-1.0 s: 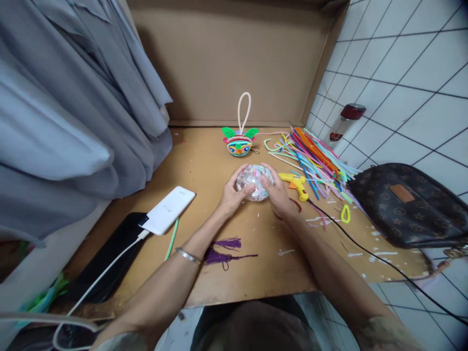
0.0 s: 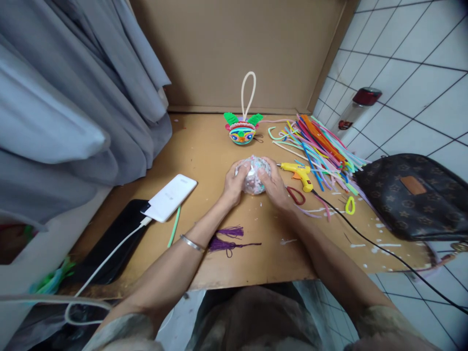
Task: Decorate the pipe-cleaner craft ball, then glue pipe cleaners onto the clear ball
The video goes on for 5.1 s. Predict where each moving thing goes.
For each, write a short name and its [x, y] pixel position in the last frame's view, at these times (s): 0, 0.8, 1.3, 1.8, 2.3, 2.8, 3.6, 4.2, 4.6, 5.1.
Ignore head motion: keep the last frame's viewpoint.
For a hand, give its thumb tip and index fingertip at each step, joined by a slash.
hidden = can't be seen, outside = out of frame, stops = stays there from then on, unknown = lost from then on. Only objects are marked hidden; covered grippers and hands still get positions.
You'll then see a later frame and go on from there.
clear plastic-wrapped ball with pastel filling: [254, 175] [255, 170] [258, 170] [263, 170] [260, 171] [254, 165] [264, 168] [262, 164] [263, 168] [268, 174]
left hand: [248, 163]/[249, 164] [253, 169]/[246, 156] [243, 168]/[245, 157] [254, 176]/[249, 157] [268, 189]/[251, 157] [263, 181]/[243, 153] [263, 188]/[255, 154] [245, 169]/[241, 152] [245, 169]/[245, 157] [264, 192]/[256, 150]
right hand: [258, 168]/[257, 157] [247, 189]/[258, 154] [252, 187]/[259, 152] [263, 180]/[264, 152] [256, 185]/[262, 148] [256, 178]/[267, 147] [284, 159]/[270, 148] [258, 173]/[275, 151] [271, 171]/[271, 150] [285, 164]/[268, 155]

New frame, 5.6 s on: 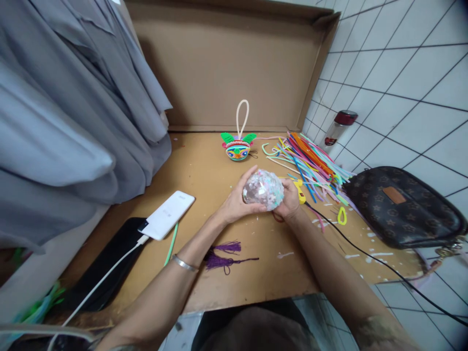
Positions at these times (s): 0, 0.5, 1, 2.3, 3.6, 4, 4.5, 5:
clear plastic-wrapped ball with pastel filling: [263, 190] [258, 193] [246, 190] [247, 192] [244, 190] [242, 190] stops
yellow hot glue gun: [299, 187] [299, 187] [299, 187] [299, 187] [292, 176] [276, 162] [262, 164] [272, 164]
left hand: [268, 212]/[257, 166] [263, 213]/[255, 172] [253, 207]/[245, 177] [254, 209]/[243, 183] [249, 207]/[242, 180] [247, 206]/[241, 179] [251, 210]/[240, 176] [247, 205]/[233, 171]
right hand: [275, 179]/[258, 172] [267, 180]/[255, 176] [258, 180]/[257, 170] [249, 192]/[252, 176] [290, 181]/[301, 180] [271, 169]/[275, 172] [259, 172]/[261, 174] [267, 174]/[275, 173]

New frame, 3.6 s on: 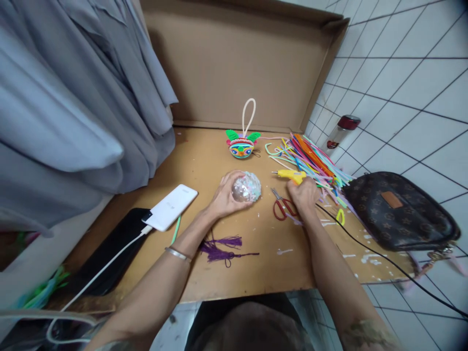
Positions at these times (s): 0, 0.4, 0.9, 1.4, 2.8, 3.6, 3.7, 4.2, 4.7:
yellow hot glue gun: [294, 176] [282, 161] [268, 163] [278, 163] [274, 172] stops
left hand: [251, 204]/[246, 177] [250, 203]/[245, 175] [253, 207]/[244, 173] [250, 201]/[238, 168] [251, 203]/[242, 169] [252, 204]/[243, 172] [252, 203]/[243, 172] [252, 205]/[246, 173] [253, 205]/[247, 173]
right hand: [291, 181]/[302, 181] [275, 168]/[278, 171] [263, 170]/[264, 173] [271, 173]/[278, 172] [272, 181]/[276, 179] stops

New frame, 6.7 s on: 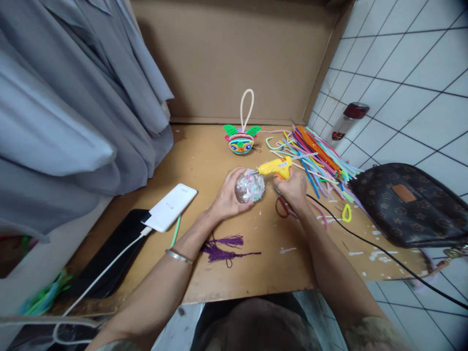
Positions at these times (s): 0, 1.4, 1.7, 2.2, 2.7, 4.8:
yellow hot glue gun: [278, 169] [276, 169] [276, 169] [276, 170] [275, 169] [301, 180]
right hand: [276, 177]/[279, 175] [275, 178]/[278, 175] [275, 176]/[280, 175] [272, 179]/[276, 176] [274, 178]/[278, 175] [324, 143]/[328, 140]

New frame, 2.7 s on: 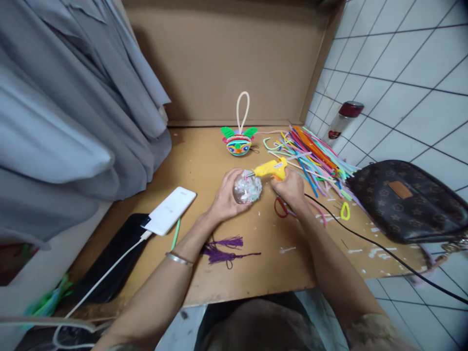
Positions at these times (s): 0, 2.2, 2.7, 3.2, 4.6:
yellow hot glue gun: [273, 170] [299, 180] stops
pale peach pipe cleaner: hidden hidden hidden [324, 97] [320, 143]
right hand: [273, 179]/[276, 176] [321, 143]/[325, 139] [290, 166]/[288, 163] [316, 107]/[312, 104] [270, 164]/[266, 163]

